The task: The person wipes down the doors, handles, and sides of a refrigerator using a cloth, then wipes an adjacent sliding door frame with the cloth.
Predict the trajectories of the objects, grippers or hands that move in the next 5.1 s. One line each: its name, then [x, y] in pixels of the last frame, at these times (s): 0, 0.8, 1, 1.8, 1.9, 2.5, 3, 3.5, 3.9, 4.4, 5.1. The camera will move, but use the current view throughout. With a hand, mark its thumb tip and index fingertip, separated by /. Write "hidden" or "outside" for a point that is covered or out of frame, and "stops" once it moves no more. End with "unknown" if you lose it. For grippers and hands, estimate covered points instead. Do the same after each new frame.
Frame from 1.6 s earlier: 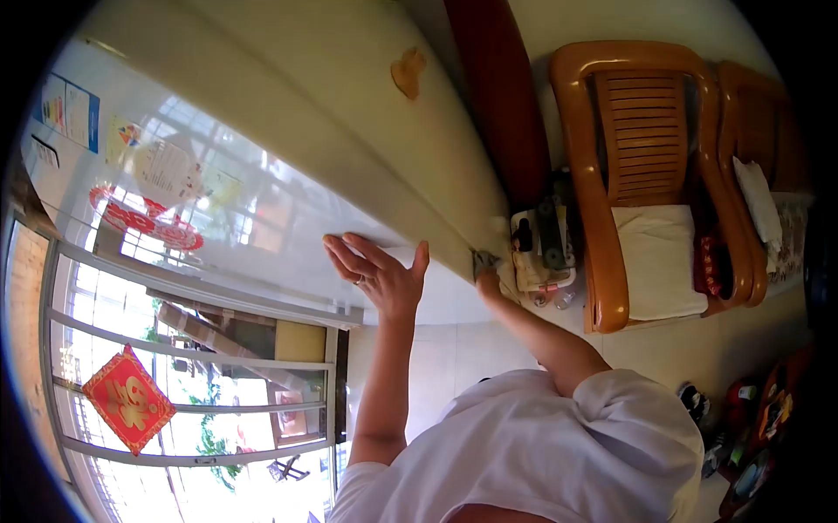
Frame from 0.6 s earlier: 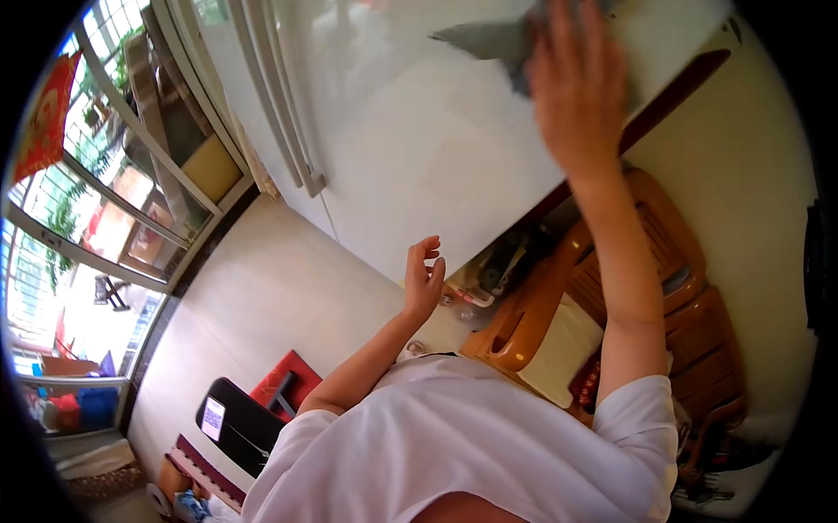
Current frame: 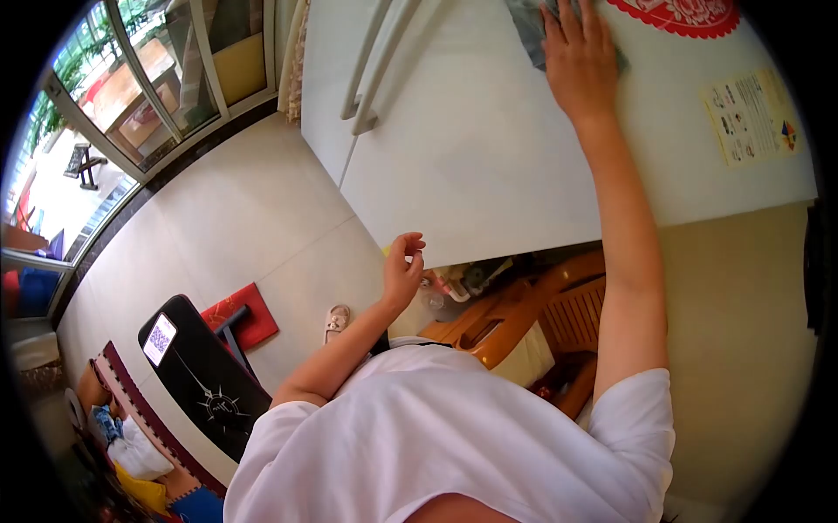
gray-blue cleaning cloth: [547, 31] [443, 108] [435, 117] [417, 176] [445, 170] [464, 99] [418, 36] [403, 66] outside [423, 17] [400, 57]
left hand: [417, 253]/[419, 235] [353, 261]/[353, 246] [340, 264]/[338, 250] [419, 188]/[410, 163] [434, 176]/[429, 157] [485, 130]/[471, 98] [442, 45]/[424, 29] [421, 59]/[400, 60] outside [464, 10]/[428, 1] [428, 62]/[399, 55]
right hand: [550, 36]/[544, 10] [452, 124]/[437, 108] [441, 126]/[432, 109] [432, 176]/[415, 168] [444, 188]/[437, 167] [510, 160]/[505, 142] [540, 81]/[535, 65] [543, 48]/[533, 37] [555, 49]/[546, 37] [543, 53]/[532, 39] [531, 55]/[520, 44]

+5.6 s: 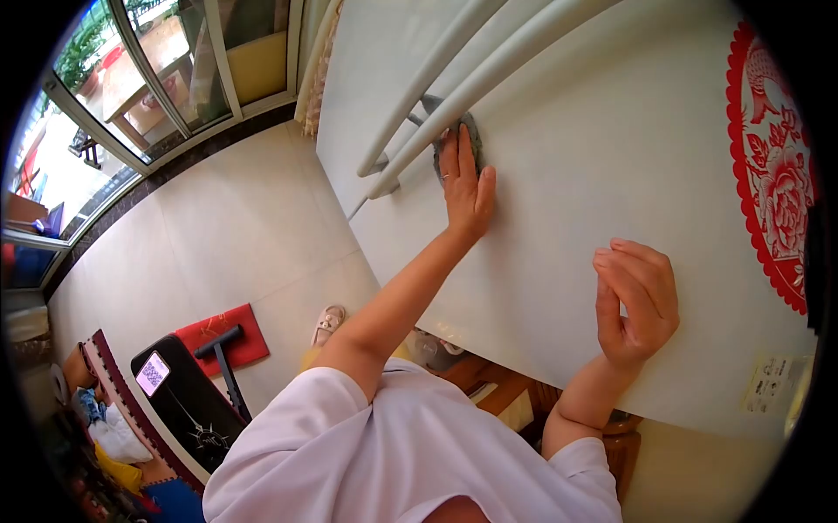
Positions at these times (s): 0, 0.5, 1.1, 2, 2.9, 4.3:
gray-blue cleaning cloth: [453, 136] [395, 184] [411, 195] [482, 150] [450, 137] [450, 132]
left hand: [487, 171]/[459, 130] [407, 191]/[391, 172] [425, 212]/[412, 180] [488, 188]/[498, 143] [470, 160]/[452, 121] [482, 121]/[459, 101]
right hand: [607, 272]/[599, 261] [587, 256]/[575, 242] [578, 258]/[566, 246] [591, 385]/[592, 380] [586, 354]/[584, 349] [582, 360]/[583, 358]

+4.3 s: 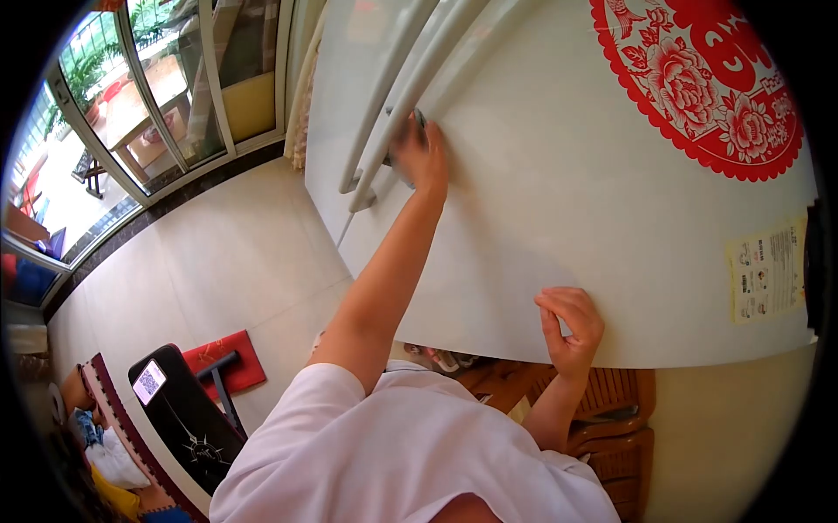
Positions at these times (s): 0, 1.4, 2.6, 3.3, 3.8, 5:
gray-blue cleaning cloth: [409, 136] [423, 138] [545, 119] [574, 304] [477, 181] [440, 317]
left hand: [432, 122]/[414, 111] [448, 138]/[430, 126] [564, 167]/[561, 124] [585, 349]/[604, 347] [495, 201]/[491, 174] [437, 291]/[436, 303]
right hand: [545, 303]/[543, 298] [564, 275]/[556, 261] [626, 356]/[628, 349] [646, 367]/[644, 367] [622, 386]/[621, 379] [560, 350]/[554, 351]

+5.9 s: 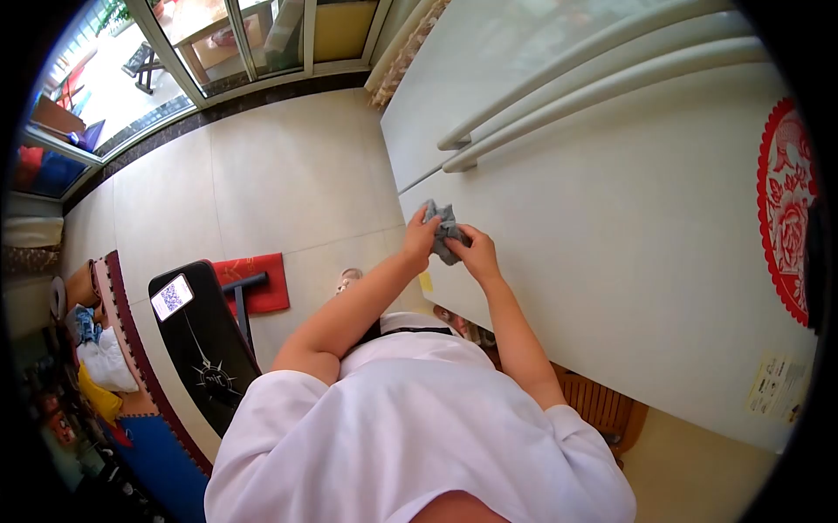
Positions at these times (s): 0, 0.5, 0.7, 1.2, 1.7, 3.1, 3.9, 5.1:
gray-blue cleaning cloth: [444, 230] [446, 206] [459, 185] [437, 179] [442, 177] [449, 139] [438, 110] [486, 8]
left hand: [437, 215]/[434, 206] [435, 190]/[448, 193] [438, 163]/[447, 164] [438, 168]/[443, 168] [447, 168]/[449, 169] [457, 132]/[464, 133] [455, 101]/[442, 97] [518, 19]/outside
right hand: [445, 242]/[449, 229] [451, 205]/[444, 186] [499, 170]/[512, 145] [499, 162]/[524, 138] [508, 128]/[506, 121] [520, 88]/[509, 86] stops

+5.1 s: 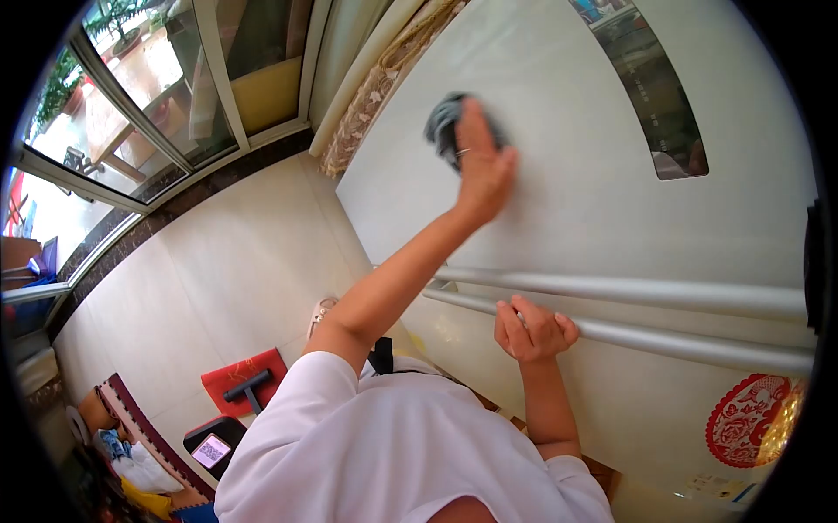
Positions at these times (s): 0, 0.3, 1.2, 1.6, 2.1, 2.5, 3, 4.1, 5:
gray-blue cleaning cloth: [456, 128] [435, 26] [536, 100] [498, 37] outside [540, 174] [546, 125] [429, 90] outside
left hand: [503, 145]/[464, 103] [511, 54]/[464, 8] [544, 138]/[564, 79] [547, 55]/[515, 1] outside [562, 228]/[591, 209] [575, 194]/[594, 178] [459, 75]/[429, 52] outside
right hand: [516, 304]/[504, 308] [518, 305]/[504, 308] [518, 308]/[509, 307] [520, 307]/[511, 305] [519, 305]/[512, 306] [515, 306]/[509, 309] [517, 306]/[508, 305] [516, 310]/[509, 311] [525, 290]/[518, 290]

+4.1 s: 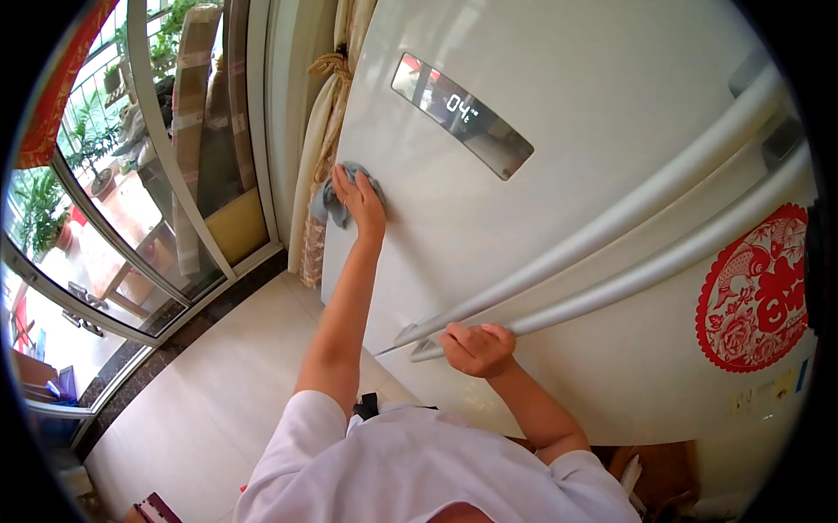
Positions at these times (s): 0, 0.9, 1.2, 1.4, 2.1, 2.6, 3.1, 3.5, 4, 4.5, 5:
gray-blue cleaning cloth: [346, 195] [354, 35] [343, 138] [358, 63] [385, 15] [370, 51] [271, 85] [316, 67] [341, 75] [374, 81] outside
left hand: [361, 176]/[336, 165] [389, 54]/[371, 13] [363, 150]/[345, 112] [388, 76]/[367, 33] [402, 21]/outside [367, 37]/[372, 33] [267, 34]/[309, 30] [279, 58]/[300, 37] [326, 80]/[342, 67] [380, 80]/[396, 55] [377, 9]/outside
right hand: [455, 335]/[450, 337] [451, 316]/[443, 317] [456, 234]/[441, 219] [531, 116]/[528, 94] [591, 23]/outside [575, 26]/outside [291, 76]/[298, 72] [345, 48]/[352, 66] outside outside outside

